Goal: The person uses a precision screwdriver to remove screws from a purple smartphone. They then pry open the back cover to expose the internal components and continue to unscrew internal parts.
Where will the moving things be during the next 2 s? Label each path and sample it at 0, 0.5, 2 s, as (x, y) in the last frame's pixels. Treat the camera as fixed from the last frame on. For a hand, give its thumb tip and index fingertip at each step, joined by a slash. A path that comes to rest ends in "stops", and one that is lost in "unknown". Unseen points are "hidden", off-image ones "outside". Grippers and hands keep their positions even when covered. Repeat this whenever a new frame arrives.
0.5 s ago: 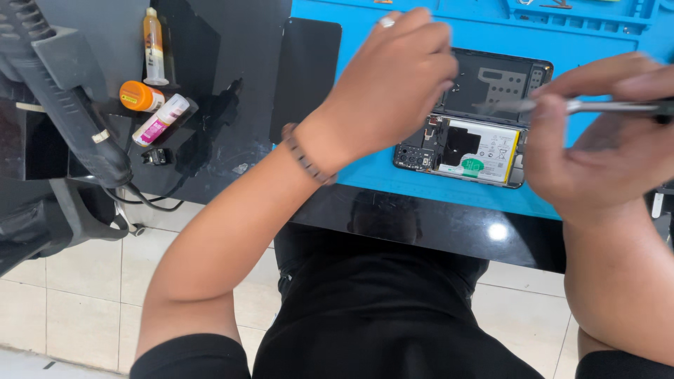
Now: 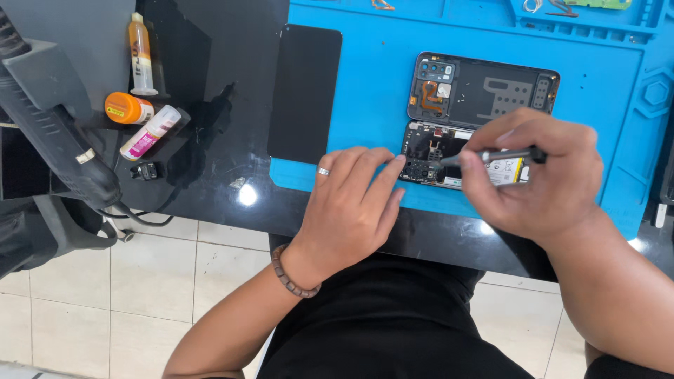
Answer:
silver precision screwdriver: (492, 157) (469, 140) (443, 153)
right hand: (465, 156)/(505, 142) (451, 138)/(496, 122) (409, 165)/(451, 151)

